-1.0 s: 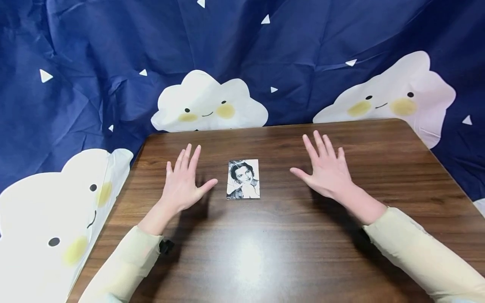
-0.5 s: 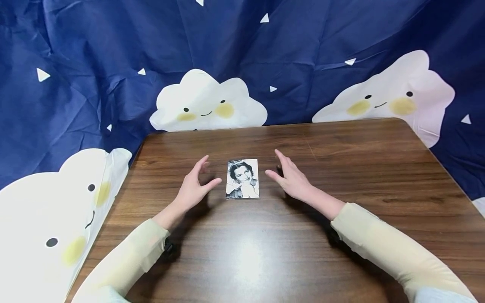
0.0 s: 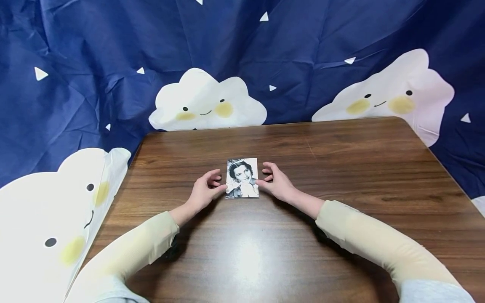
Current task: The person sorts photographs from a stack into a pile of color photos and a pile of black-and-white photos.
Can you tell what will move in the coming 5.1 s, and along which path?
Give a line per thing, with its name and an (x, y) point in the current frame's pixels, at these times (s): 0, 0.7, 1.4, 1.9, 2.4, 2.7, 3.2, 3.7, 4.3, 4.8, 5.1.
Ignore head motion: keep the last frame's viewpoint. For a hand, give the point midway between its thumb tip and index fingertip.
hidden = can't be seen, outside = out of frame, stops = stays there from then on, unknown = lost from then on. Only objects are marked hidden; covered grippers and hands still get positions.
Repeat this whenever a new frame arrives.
black-and-white close-up portrait photo: (242, 178) (242, 177) (243, 177) (243, 177) (244, 176) (244, 175) (243, 175) (243, 173) (243, 173) (246, 166) (256, 159)
left hand: (229, 179) (234, 181) (234, 182) (235, 181) (235, 182) (235, 182) (234, 182) (234, 182) (234, 180) (236, 172) (247, 163)
right hand: (266, 172) (262, 175) (261, 174) (261, 176) (263, 176) (262, 175) (263, 173) (260, 174) (261, 176) (266, 169) (277, 159)

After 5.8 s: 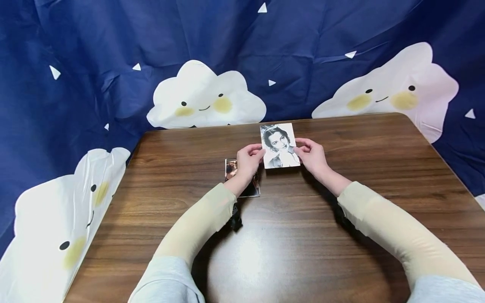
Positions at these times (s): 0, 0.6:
left hand: (270, 148) (283, 151)

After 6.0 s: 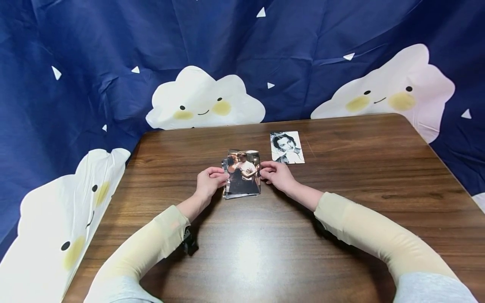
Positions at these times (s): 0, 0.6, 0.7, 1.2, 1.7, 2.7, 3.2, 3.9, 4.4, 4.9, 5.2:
color photo of a couple: (244, 173) (248, 171) (249, 170) (271, 173) (295, 189) stops
left hand: (232, 175) (237, 173) (239, 172) (259, 176) (283, 194) (284, 195) (267, 192) (230, 181) stops
right hand: (267, 169) (267, 169) (270, 168) (292, 170) (317, 185) (317, 185) (308, 176) (265, 175) (262, 176) stops

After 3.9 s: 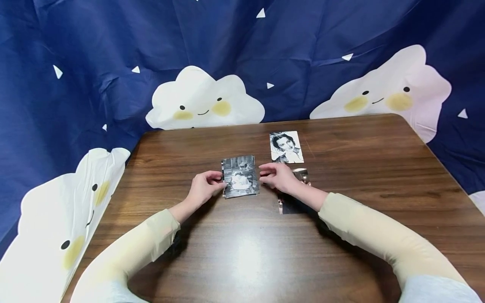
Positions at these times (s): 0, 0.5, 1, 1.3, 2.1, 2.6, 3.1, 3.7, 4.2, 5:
black-and-white photo of a white gown in a room: (240, 177) (243, 176) (244, 176) (243, 176) (241, 173) (244, 170) (259, 155) (282, 140) (287, 144) (286, 146)
left hand: (230, 180) (232, 181) (232, 181) (232, 181) (232, 181) (234, 177) (249, 162) (273, 148) (280, 152) (281, 153)
right hand: (265, 174) (261, 175) (259, 175) (259, 175) (259, 170) (262, 167) (279, 154) (302, 140) (307, 144) (305, 147)

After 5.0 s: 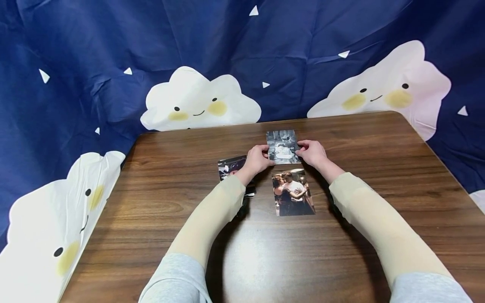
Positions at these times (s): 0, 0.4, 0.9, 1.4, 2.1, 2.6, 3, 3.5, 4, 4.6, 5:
purple-toned color photo of a woman in a hat: (235, 174) (235, 174) (235, 174) (235, 174) (229, 178) (230, 177) (230, 176) (231, 174) (232, 175) (234, 173) (245, 169)
left hand: (278, 154) (273, 151) (236, 165) (228, 183) (230, 185) (231, 185) (230, 185) (228, 180) (228, 180) (229, 178) (237, 173)
right hand: (303, 147) (305, 145) (279, 160) (261, 175) (256, 175) (254, 174) (254, 174) (253, 172) (253, 174) (255, 173) (264, 169)

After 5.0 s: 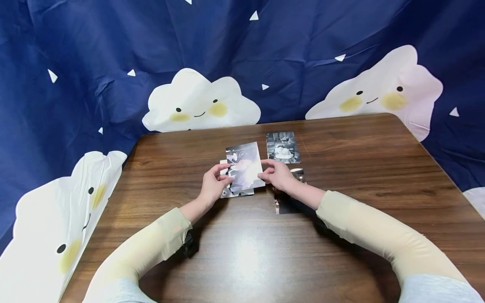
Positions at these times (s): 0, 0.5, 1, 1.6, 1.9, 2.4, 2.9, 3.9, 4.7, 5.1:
purple-toned color photo of a woman in a hat: (246, 167) (263, 165) (277, 174) (291, 188) stops
black-and-white photo of a long-haired woman: (235, 187) (235, 187) (235, 187) (235, 187) (235, 187) (235, 187) (235, 187) (235, 187) (235, 176) (236, 176)
left hand: (237, 173) (255, 171) (265, 175) (279, 189) (280, 190) (279, 190) (279, 190) (226, 172) (228, 177) (228, 179)
right hand: (264, 169) (285, 166) (297, 174) (312, 187) (313, 188) (312, 188) (314, 187) (263, 169) (256, 174) (257, 173)

